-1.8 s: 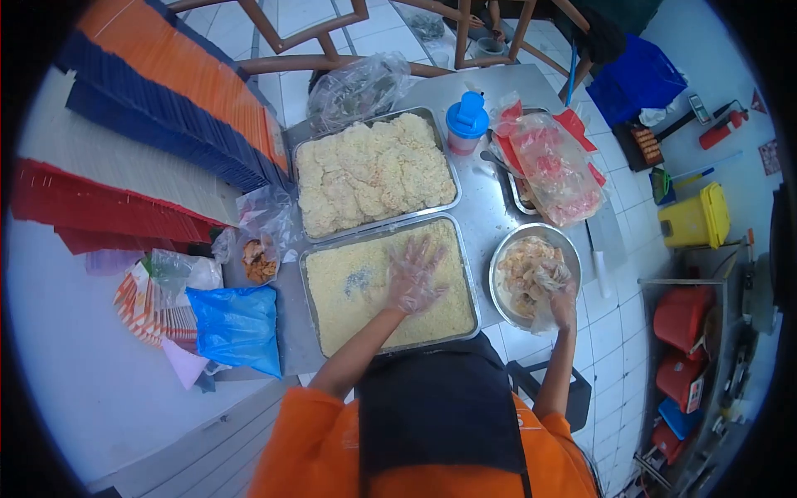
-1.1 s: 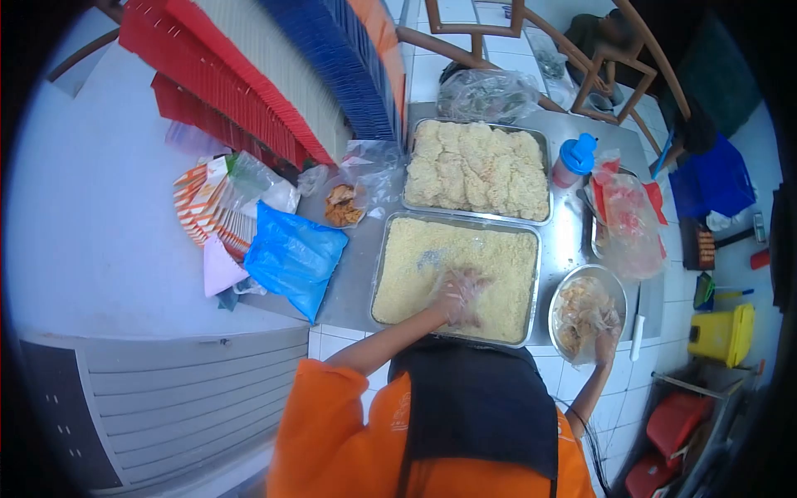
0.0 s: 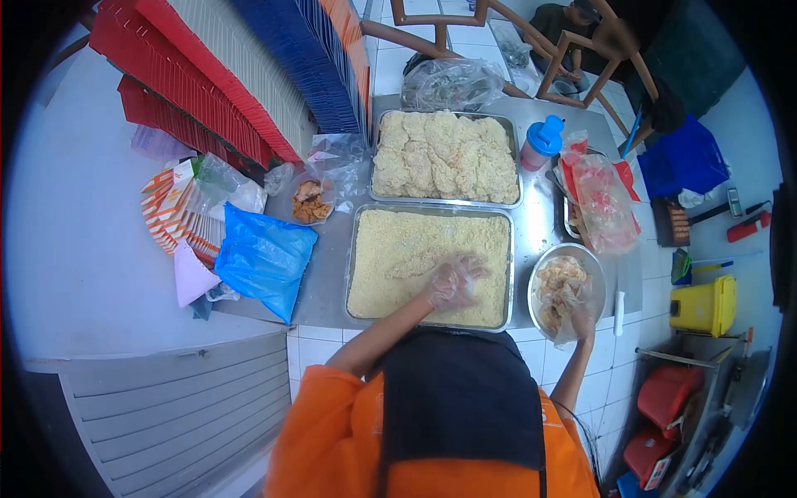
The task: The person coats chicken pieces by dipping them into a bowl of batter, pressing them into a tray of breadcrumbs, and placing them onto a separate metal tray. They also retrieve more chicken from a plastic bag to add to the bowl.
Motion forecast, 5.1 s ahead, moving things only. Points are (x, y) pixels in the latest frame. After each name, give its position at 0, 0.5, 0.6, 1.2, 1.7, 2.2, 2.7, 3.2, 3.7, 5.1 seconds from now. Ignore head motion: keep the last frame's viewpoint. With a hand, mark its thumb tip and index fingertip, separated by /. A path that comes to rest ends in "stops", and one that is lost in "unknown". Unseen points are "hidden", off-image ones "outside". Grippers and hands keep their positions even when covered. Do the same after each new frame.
chicken fillet piece: (415, 264) hidden hidden hidden hidden hidden (436, 247) (440, 262) hidden hidden
left hand: (482, 295)/(487, 266) (457, 263)/(455, 244) (462, 258)/(462, 238) (471, 254)/(484, 226) (423, 243)/(414, 225) (442, 242)/(428, 223) (443, 265)/(444, 241) (420, 296)/(408, 260) (459, 258)/(457, 246) (462, 242)/(460, 222)
right hand: (568, 287)/(570, 281) (567, 290)/(570, 284) (565, 290)/(569, 284) (575, 292)/(581, 285) (556, 297)/(558, 282) (556, 294)/(560, 289) (577, 293)/(584, 285) (557, 283)/(571, 276) (565, 288)/(574, 283) (566, 288)/(587, 280)

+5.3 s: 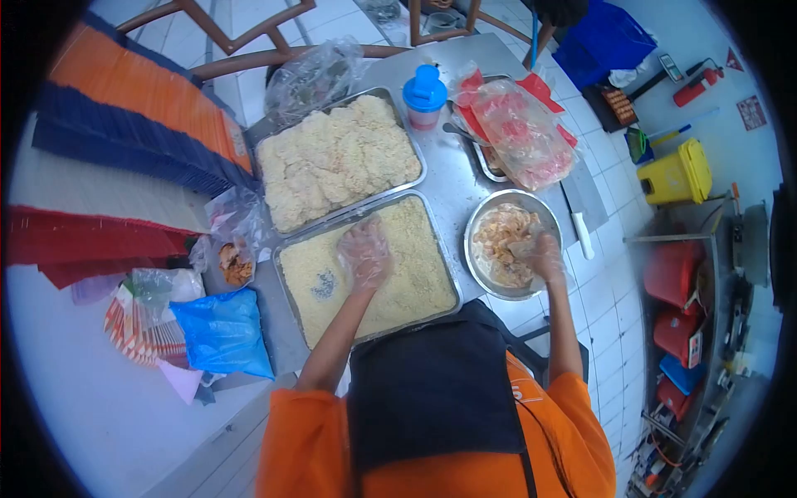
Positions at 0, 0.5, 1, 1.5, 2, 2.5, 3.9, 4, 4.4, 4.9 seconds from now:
chicken fillet piece: hidden (376, 236) (368, 254) (345, 240) (339, 117) hidden hidden hidden hidden hidden
chicken fillet piece: hidden hidden hidden hidden hidden (534, 258) (388, 267) stops
left hand: (384, 235)/(375, 218) (392, 224)/(384, 209) (384, 272)/(377, 246) (346, 255)/(343, 231) (347, 117)/(340, 109) (343, 103)/(336, 105) (363, 287)/(348, 261) (373, 295)/(359, 269) (379, 309)/(357, 254) (377, 298)/(359, 274)
right hand: (516, 244)/(529, 229) (518, 255)/(529, 241) (517, 251)/(529, 239) (517, 247)/(527, 234) (514, 249)/(524, 239) (525, 258)/(536, 247) (530, 252)/(534, 236) (537, 256)/(540, 243) (532, 253)/(536, 243) (531, 248)/(535, 238)

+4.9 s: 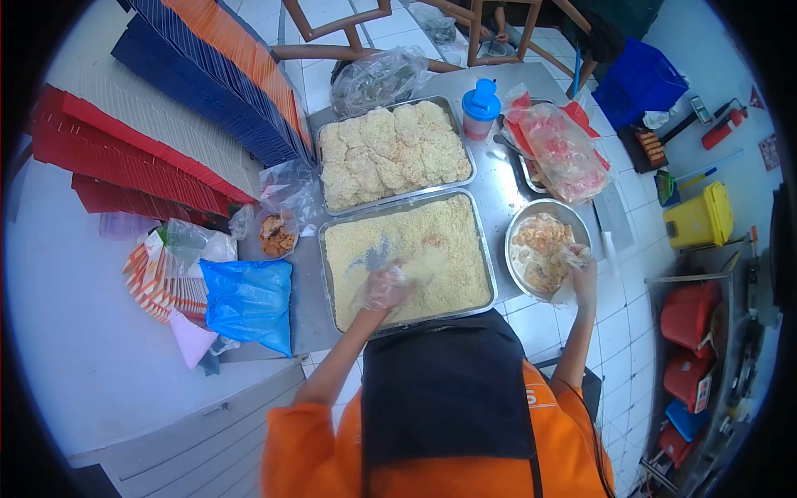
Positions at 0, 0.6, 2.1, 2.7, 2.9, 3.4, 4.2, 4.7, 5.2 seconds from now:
left hand: (417, 283)/(402, 259) (420, 270)/(396, 233) (458, 255)/(448, 237) (470, 238)/(462, 216) (453, 232)/(450, 215) (433, 224)/(422, 212) (440, 239)/(429, 229) (464, 284)/(460, 255) (424, 239)/(417, 229)
right hand: (564, 254)/(568, 245) (564, 255)/(569, 246) (557, 252)/(561, 243) (555, 247)/(560, 243) (544, 240)/(548, 228) (534, 242)/(543, 228) (536, 263)/(546, 249) (532, 260)/(549, 251) (539, 249)/(548, 249)

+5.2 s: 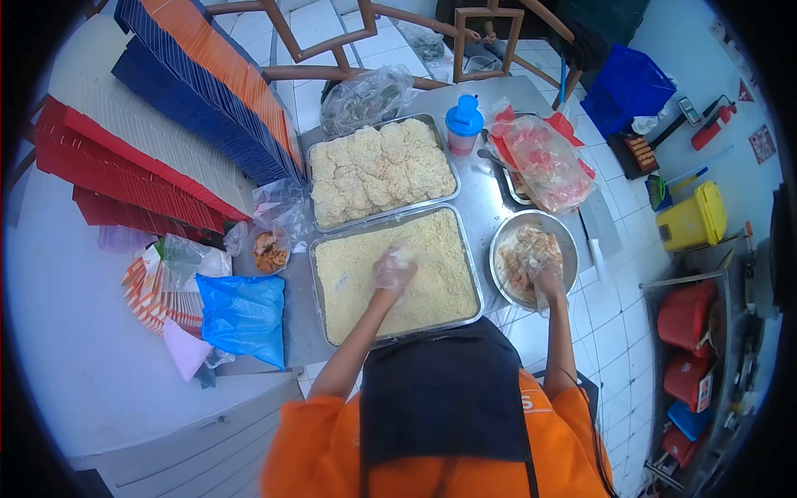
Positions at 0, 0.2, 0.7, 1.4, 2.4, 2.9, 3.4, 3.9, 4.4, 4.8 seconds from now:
chicken fillet piece: hidden hidden hidden hidden hidden (394, 256) (388, 222) (407, 123) hidden hidden
left hand: (411, 254)/(405, 244) (402, 253)/(399, 248) (440, 248)/(440, 227) (415, 240)/(399, 222) (408, 227)/(401, 226) (403, 263)/(393, 249) (382, 231)/(381, 212) (419, 125)/(407, 116) (420, 112)/(400, 112) (444, 135)/(431, 112)
right hand: (525, 260)/(533, 259) (524, 260)/(532, 253) (524, 276)/(527, 259) (537, 262)/(546, 244) (538, 263)/(544, 260) (539, 270)/(546, 252) (539, 258)/(543, 251) (535, 265)/(538, 257) (537, 258)/(540, 253) (537, 256)/(540, 249)

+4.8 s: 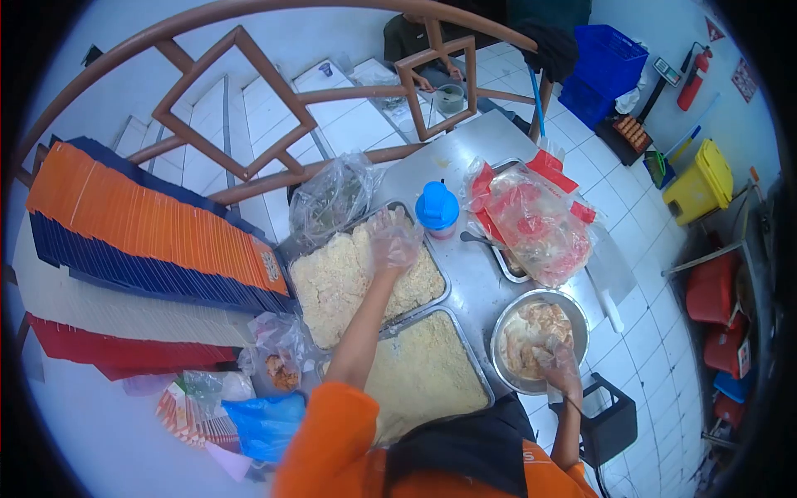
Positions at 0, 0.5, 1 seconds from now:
left hand: (419, 229)/(399, 204) (414, 238)/(399, 214) (402, 241)/(394, 213)

